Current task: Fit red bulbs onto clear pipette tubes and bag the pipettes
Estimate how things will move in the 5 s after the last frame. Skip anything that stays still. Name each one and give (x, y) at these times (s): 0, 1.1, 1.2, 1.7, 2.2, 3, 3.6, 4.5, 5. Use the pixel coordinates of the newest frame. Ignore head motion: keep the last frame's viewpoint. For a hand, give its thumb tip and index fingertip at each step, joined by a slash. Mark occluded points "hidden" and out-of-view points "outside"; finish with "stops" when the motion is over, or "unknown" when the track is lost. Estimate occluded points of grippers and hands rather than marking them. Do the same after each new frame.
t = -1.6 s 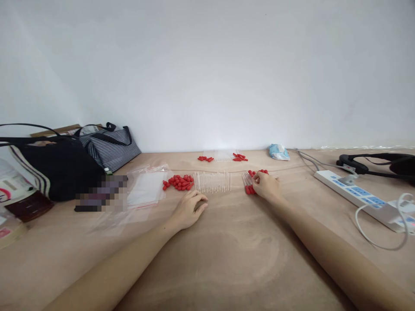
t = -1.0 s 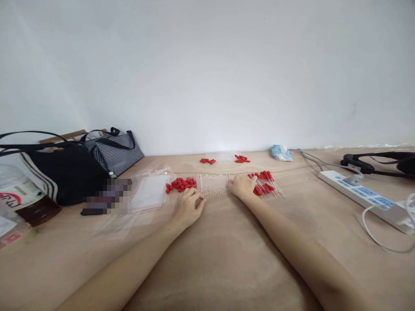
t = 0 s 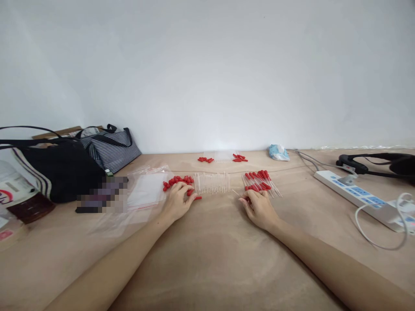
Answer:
red rubber bulb: (196, 198) (211, 206) (211, 209) (214, 213) (214, 209) (244, 175) stops
clear pipette tube: (239, 195) (223, 207) (223, 209) (223, 212) (227, 210) (247, 182) stops
red rubber bulb: hidden hidden hidden hidden hidden hidden (190, 189) (210, 201) (207, 203)
clear pipette tube: hidden hidden hidden hidden hidden hidden (227, 182) (227, 199) (221, 204)
left hand: (196, 194)/(195, 192) (215, 207)/(217, 209) (215, 209)/(217, 212) (217, 214)/(219, 217) (215, 211)/(217, 199) (204, 203)/(205, 202) (192, 191)/(187, 190) (211, 203)/(214, 203) (213, 204)/(215, 203)
right hand: (242, 199)/(245, 203) (231, 211)/(224, 210) (231, 212)/(224, 212) (229, 214)/(224, 216) (230, 212)/(228, 212) (244, 179)/(244, 180) (229, 180)/(232, 184) (235, 205)/(227, 202) (228, 211)/(220, 207)

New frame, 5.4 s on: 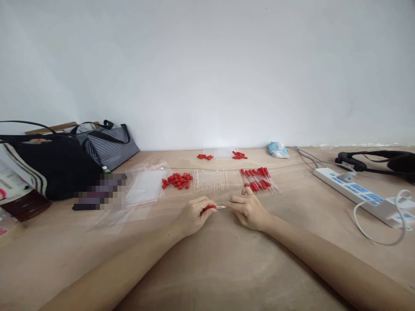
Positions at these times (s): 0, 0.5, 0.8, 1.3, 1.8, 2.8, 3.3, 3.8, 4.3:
red rubber bulb: (210, 207) (211, 209) (207, 202) (238, 172) stops
clear pipette tube: (223, 206) (223, 208) (222, 203) (241, 180) stops
red rubber bulb: hidden hidden hidden (186, 187) (182, 186) (206, 199) (208, 201) (211, 209) (211, 209)
clear pipette tube: hidden hidden hidden hidden (226, 179) (226, 198) (221, 201) (222, 209) (223, 210)
left hand: (215, 208)/(217, 211) (216, 210)/(218, 211) (213, 202)/(215, 199) (190, 190)/(187, 187) (186, 185)/(185, 187) (208, 200)/(210, 200) (213, 202)/(216, 203) (217, 211)/(218, 214) (216, 210)/(218, 214)
right hand: (234, 208)/(220, 206) (225, 208)/(218, 210) (230, 206)/(222, 205) (242, 178)/(242, 177) (228, 179)/(230, 181) (234, 201)/(226, 201) (228, 205)/(221, 203) (229, 211)/(223, 213) (226, 211)/(227, 221)

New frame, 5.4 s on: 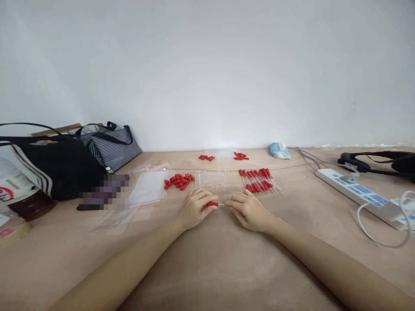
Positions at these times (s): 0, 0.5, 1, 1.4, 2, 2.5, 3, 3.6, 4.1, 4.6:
red rubber bulb: (212, 204) (239, 171) stops
clear pipette tube: (224, 205) (242, 179) hidden hidden hidden (242, 182) stops
red rubber bulb: hidden hidden (181, 183) (197, 187) (205, 200) (210, 198) (212, 199) (213, 204) (212, 205) (212, 209)
clear pipette tube: hidden hidden hidden (224, 180) (228, 180) (224, 200) (223, 200) (223, 205) (223, 206) (222, 208)
left hand: (217, 207)/(219, 199) (190, 187)/(188, 182) (185, 183)/(185, 178) (197, 190)/(197, 187) (209, 201)/(210, 202) (210, 200)/(215, 198) (213, 202)/(216, 202) (216, 206)/(217, 207) (217, 207)/(217, 210) (217, 210)/(217, 213)
right hand: (231, 209)/(224, 207) (243, 180)/(241, 176) (237, 181)/(237, 182) (224, 175)/(228, 179) (229, 175)/(231, 177) (236, 204)/(227, 201) (232, 204)/(226, 203) (231, 205)/(223, 204) (230, 207)/(225, 207) (227, 209)/(224, 212)

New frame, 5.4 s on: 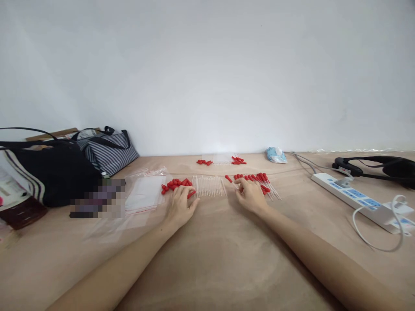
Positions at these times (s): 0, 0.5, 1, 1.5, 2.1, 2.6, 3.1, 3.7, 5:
red rubber bulb: (192, 194) (190, 195) (201, 198) (209, 210) (208, 209) (211, 215) (211, 216) (254, 173) hidden
clear pipette tube: hidden hidden (222, 185) (225, 205) (222, 210) (222, 215) (221, 215) (261, 181) hidden
left hand: (196, 199)/(195, 192) (192, 196)/(189, 194) (201, 201)/(203, 200) (214, 211)/(215, 212) (213, 210)/(215, 211) (216, 216)/(215, 219) (217, 217)/(217, 220) (193, 196)/(192, 193) (195, 202)/(203, 193)
right hand: (238, 190)/(234, 185) (236, 186)/(236, 187) (224, 185)/(227, 189) (234, 208)/(227, 205) (229, 215)/(222, 212) (228, 215)/(224, 217) (225, 215)/(222, 219) (261, 182)/(258, 180) (222, 182)/(226, 188)

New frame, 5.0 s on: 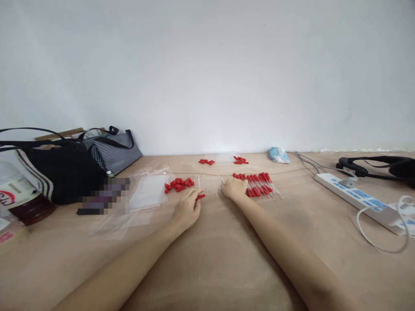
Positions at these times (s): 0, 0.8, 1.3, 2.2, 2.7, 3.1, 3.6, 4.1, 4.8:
red rubber bulb: (200, 197) (214, 206) (215, 212) (213, 212) (239, 177) (239, 176) hidden hidden hidden
clear pipette tube: (222, 183) (225, 205) (226, 213) (224, 211) (244, 185) hidden hidden hidden hidden
red rubber bulb: hidden hidden hidden hidden hidden hidden (179, 179) (183, 181) (210, 209)
clear pipette tube: hidden hidden hidden hidden hidden hidden (220, 184) (221, 184) (230, 204)
left hand: (197, 200)/(205, 192) (215, 206)/(220, 207) (217, 213)/(219, 217) (219, 214)/(219, 217) (191, 190)/(190, 185) (185, 187)/(184, 180) (189, 181)/(187, 181) (187, 178)/(185, 181) (213, 210)/(216, 206)
right hand: (224, 182)/(228, 187) (234, 209)/(227, 208) (233, 214)/(226, 213) (228, 213)/(223, 215) (244, 183)/(244, 183) (243, 179)/(246, 180) (221, 182)/(225, 184) (223, 183)/(225, 186) (240, 207)/(231, 205)

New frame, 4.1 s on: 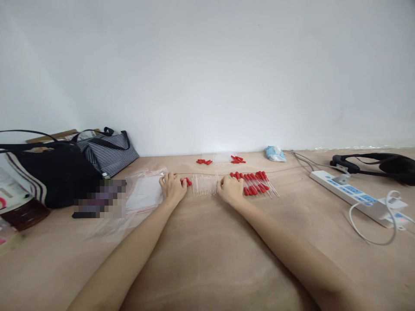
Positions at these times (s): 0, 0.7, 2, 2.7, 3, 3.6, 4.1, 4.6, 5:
red rubber bulb: (181, 181) (208, 209) (214, 216) (212, 211) (250, 188) (236, 177) hidden hidden hidden
clear pipette tube: (219, 184) (228, 204) (223, 216) (223, 211) hidden hidden hidden hidden hidden
red rubber bulb: hidden hidden hidden hidden hidden hidden (165, 188) (198, 194) (207, 206)
clear pipette tube: hidden hidden hidden hidden hidden (216, 184) (216, 185) (224, 181) (229, 198)
left hand: (185, 179)/(183, 182) (211, 209)/(214, 206) (216, 215)/(217, 219) (215, 212)/(218, 213) (201, 203)/(203, 195) (203, 205)/(204, 204) (179, 187)/(176, 186) (196, 195)/(196, 194) (207, 211)/(208, 202)
right hand: (220, 182)/(222, 186) (237, 206)/(229, 205) (231, 217)/(225, 219) (226, 214)/(222, 215) (246, 188)/(242, 186) (237, 182)/(238, 184) (217, 183)/(220, 186) (226, 185)/(227, 187) (239, 204)/(232, 201)

